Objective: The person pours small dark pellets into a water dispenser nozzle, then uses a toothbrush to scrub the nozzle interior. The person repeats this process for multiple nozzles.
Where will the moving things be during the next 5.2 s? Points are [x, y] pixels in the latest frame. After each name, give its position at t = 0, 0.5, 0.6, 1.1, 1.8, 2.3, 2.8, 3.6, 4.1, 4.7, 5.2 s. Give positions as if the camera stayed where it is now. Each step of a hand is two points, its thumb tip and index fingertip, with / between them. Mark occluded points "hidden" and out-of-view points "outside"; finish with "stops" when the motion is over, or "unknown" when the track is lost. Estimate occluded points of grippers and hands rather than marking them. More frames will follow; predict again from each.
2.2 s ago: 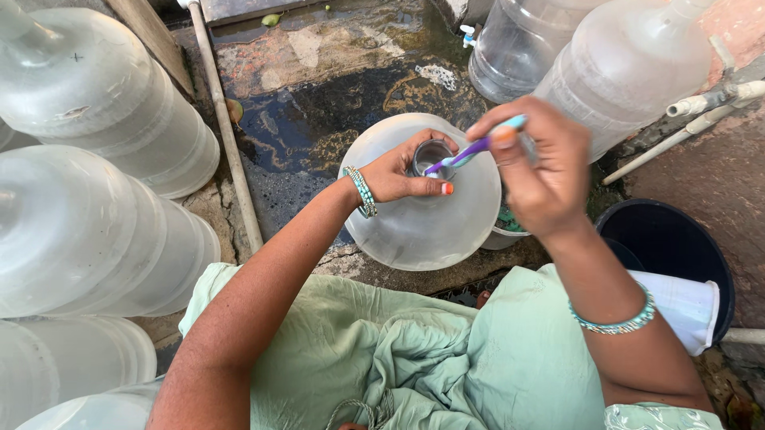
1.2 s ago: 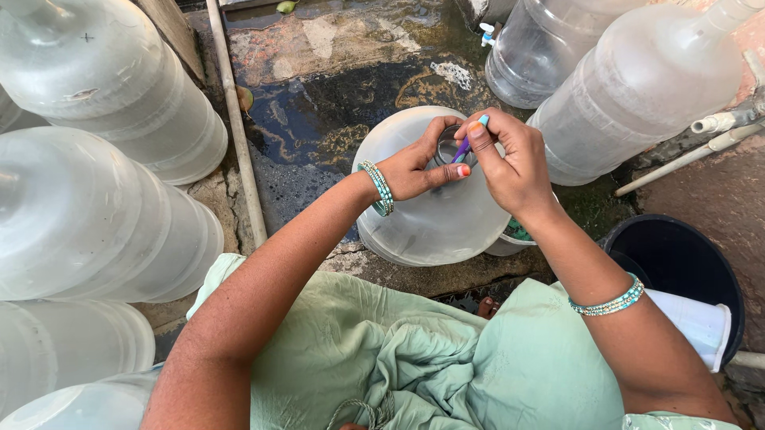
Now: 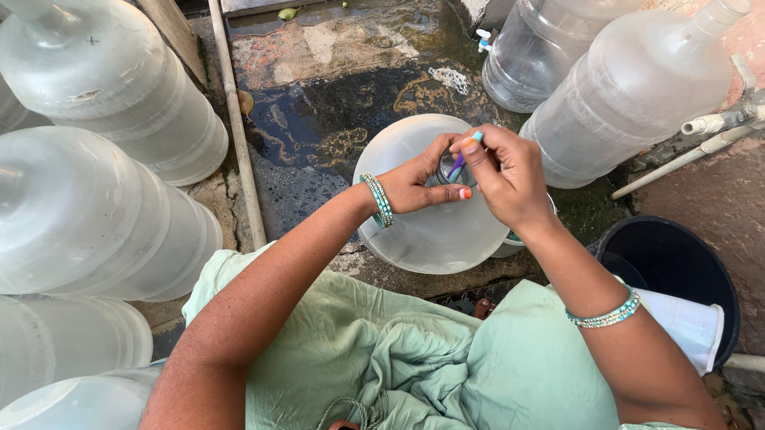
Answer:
purple and teal toothbrush: [463, 156] [454, 166] [452, 167] [504, 151] [454, 155] [498, 149] [456, 162] [459, 159] [465, 152] [446, 136] [507, 138]
large translucent water jug: [434, 195] [432, 200] [431, 200] [437, 199] [426, 195] [432, 197] [430, 199] [429, 199] [429, 194] [420, 187] [425, 190]
left hand: [467, 196]/[472, 144] [466, 204]/[478, 152] [466, 204]/[479, 151] [468, 202]/[474, 148] [453, 190]/[458, 132] [459, 191]/[460, 139] [458, 200]/[462, 140] [458, 199]/[459, 146] [462, 188]/[458, 137] [445, 175]/[442, 128] [449, 187]/[448, 138]
right hand: [469, 139]/[460, 149] [453, 154]/[450, 161] [451, 154]/[448, 160] [540, 127]/[518, 133] [457, 137]/[455, 143] [520, 124]/[504, 135] [457, 144]/[459, 146] [456, 138]/[459, 152] [473, 124]/[462, 142] [449, 112]/[444, 126] [535, 104]/[523, 118]

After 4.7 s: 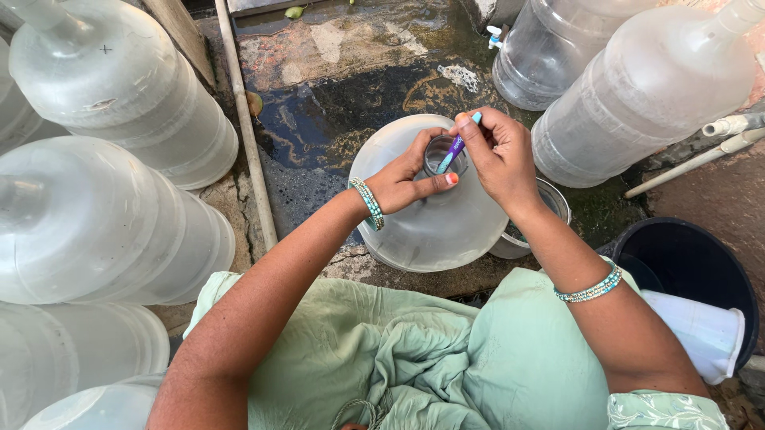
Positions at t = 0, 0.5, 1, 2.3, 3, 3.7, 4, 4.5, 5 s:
purple and teal toothbrush: [458, 145] [521, 152] [522, 145] [500, 168] [473, 182] [461, 162] [460, 161] [461, 163] [479, 161]
left hand: [456, 183]/[453, 134] [461, 195]/[460, 144] [476, 192]/[476, 143] [472, 198]/[475, 147] [472, 203]/[474, 143] [468, 194]/[473, 137] stops
right hand: [461, 121]/[455, 134] [551, 119]/[537, 132] [551, 108]/[536, 116] [508, 148]/[509, 147] [472, 174]/[477, 173] [460, 152]/[467, 151] [459, 152]/[466, 151] [459, 152]/[466, 149] [482, 145]/[489, 143]

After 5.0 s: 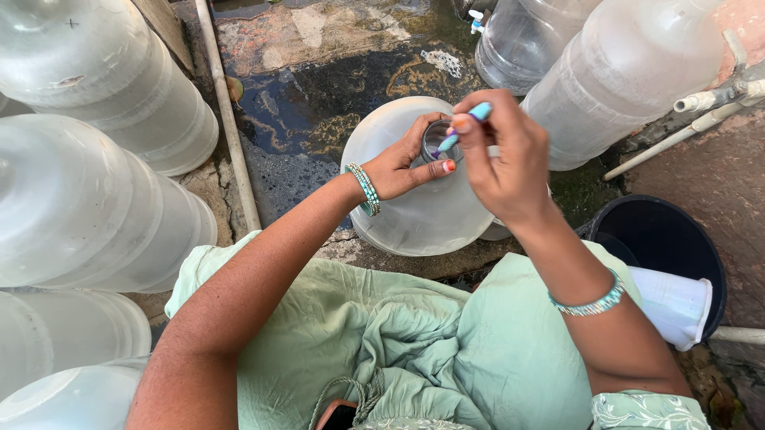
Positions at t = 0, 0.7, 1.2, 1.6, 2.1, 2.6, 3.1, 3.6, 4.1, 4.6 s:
purple and teal toothbrush: [457, 133] [434, 136] [436, 134] [456, 138] [446, 133] [443, 136] [446, 136] [464, 139] [443, 142] [515, 137]
left hand: [451, 169]/[450, 116] [438, 178]/[443, 115] [442, 174]/[445, 116] [446, 173]/[445, 121] [440, 174]/[441, 119] [445, 175]/[444, 121] [450, 183]/[449, 133] [452, 183]/[452, 127] [451, 179]/[452, 120] [455, 185]/[455, 127]
right hand: [459, 116]/[466, 115] [427, 127]/[434, 126] [431, 128]/[435, 130] [464, 123]/[466, 119] [445, 114]/[444, 116] [443, 120]/[435, 128] [448, 121]/[443, 123] [470, 118]/[465, 124] [438, 131]/[443, 134] [542, 118]/[522, 117]

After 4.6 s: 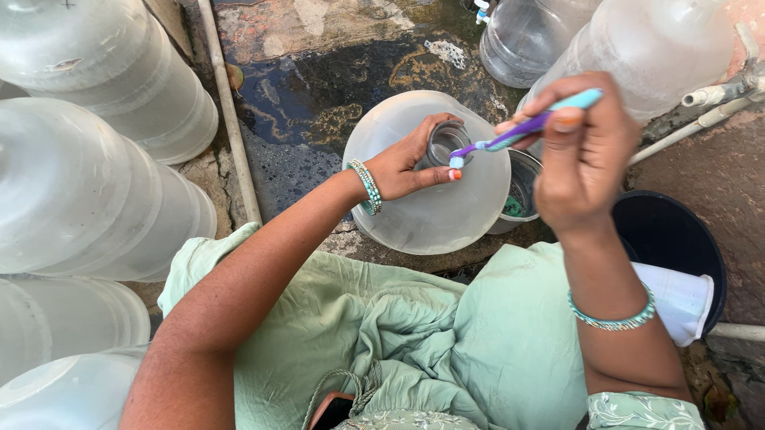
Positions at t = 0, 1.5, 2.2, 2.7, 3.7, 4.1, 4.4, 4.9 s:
purple and teal toothbrush: [520, 130] [432, 118] [443, 132] [429, 128] [435, 141] [480, 132] [483, 136] [458, 145]
left hand: [456, 178]/[458, 120] [445, 166]/[443, 99] [441, 183]/[450, 121] [436, 178]/[428, 110] [452, 183]/[460, 118] [463, 184]/[464, 130] [462, 182]/[462, 130] [462, 189]/[468, 132]
right hand: [548, 111]/[527, 110] [430, 95]/[435, 103] [434, 116]/[444, 121] [420, 124]/[429, 126] [431, 124]/[438, 128] [497, 105]/[491, 115] [495, 112]/[492, 121] [471, 121]/[472, 129]

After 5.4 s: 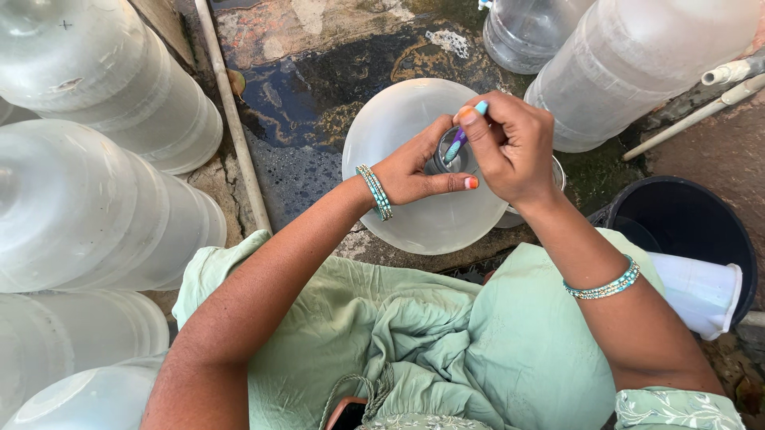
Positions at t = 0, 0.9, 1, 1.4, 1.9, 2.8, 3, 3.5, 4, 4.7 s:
purple and teal toothbrush: [461, 135] [451, 144] [450, 144] [450, 143] [460, 142] [485, 140] [511, 144] [513, 143] [481, 143] [452, 148]
left hand: [472, 187]/[472, 124] [464, 185]/[472, 123] [463, 185]/[470, 125] [465, 185]/[469, 125] [465, 185]/[467, 126] [465, 183]/[464, 128] [463, 181]/[463, 126] [463, 182]/[462, 127] [465, 187]/[466, 133] [464, 183]/[460, 137]
right hand: [473, 108]/[468, 119] [448, 129]/[445, 139] [447, 129]/[444, 140] [451, 125]/[451, 136] [469, 122]/[462, 133] [508, 119]/[489, 134] [550, 131]/[521, 140] [555, 124]/[520, 136] [499, 127]/[484, 138] [454, 132]/[452, 145]

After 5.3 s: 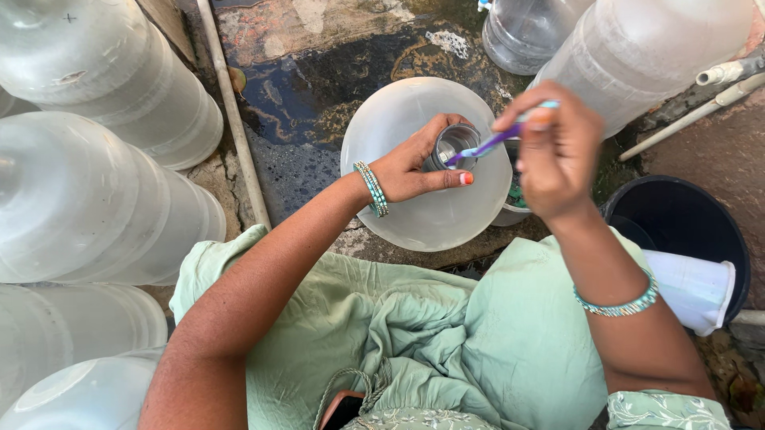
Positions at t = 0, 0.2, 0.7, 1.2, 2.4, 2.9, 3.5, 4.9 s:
purple and teal toothbrush: [500, 137] [458, 142] [511, 149] [451, 144] [478, 122] [481, 135] [470, 150] [557, 137]
left hand: [468, 184]/[467, 127] [466, 184]/[462, 138] [468, 185]/[469, 129] [459, 183]/[467, 125] [469, 182]/[470, 126] [470, 186]/[478, 137] [470, 194]/[485, 133] [468, 180]/[472, 124]
right hand: [535, 115]/[506, 128] [461, 124]/[459, 138] [553, 138]/[522, 142] [447, 129]/[448, 141] [491, 102]/[481, 110] [493, 109]/[484, 125] [465, 130]/[473, 142] [611, 100]/[575, 124]

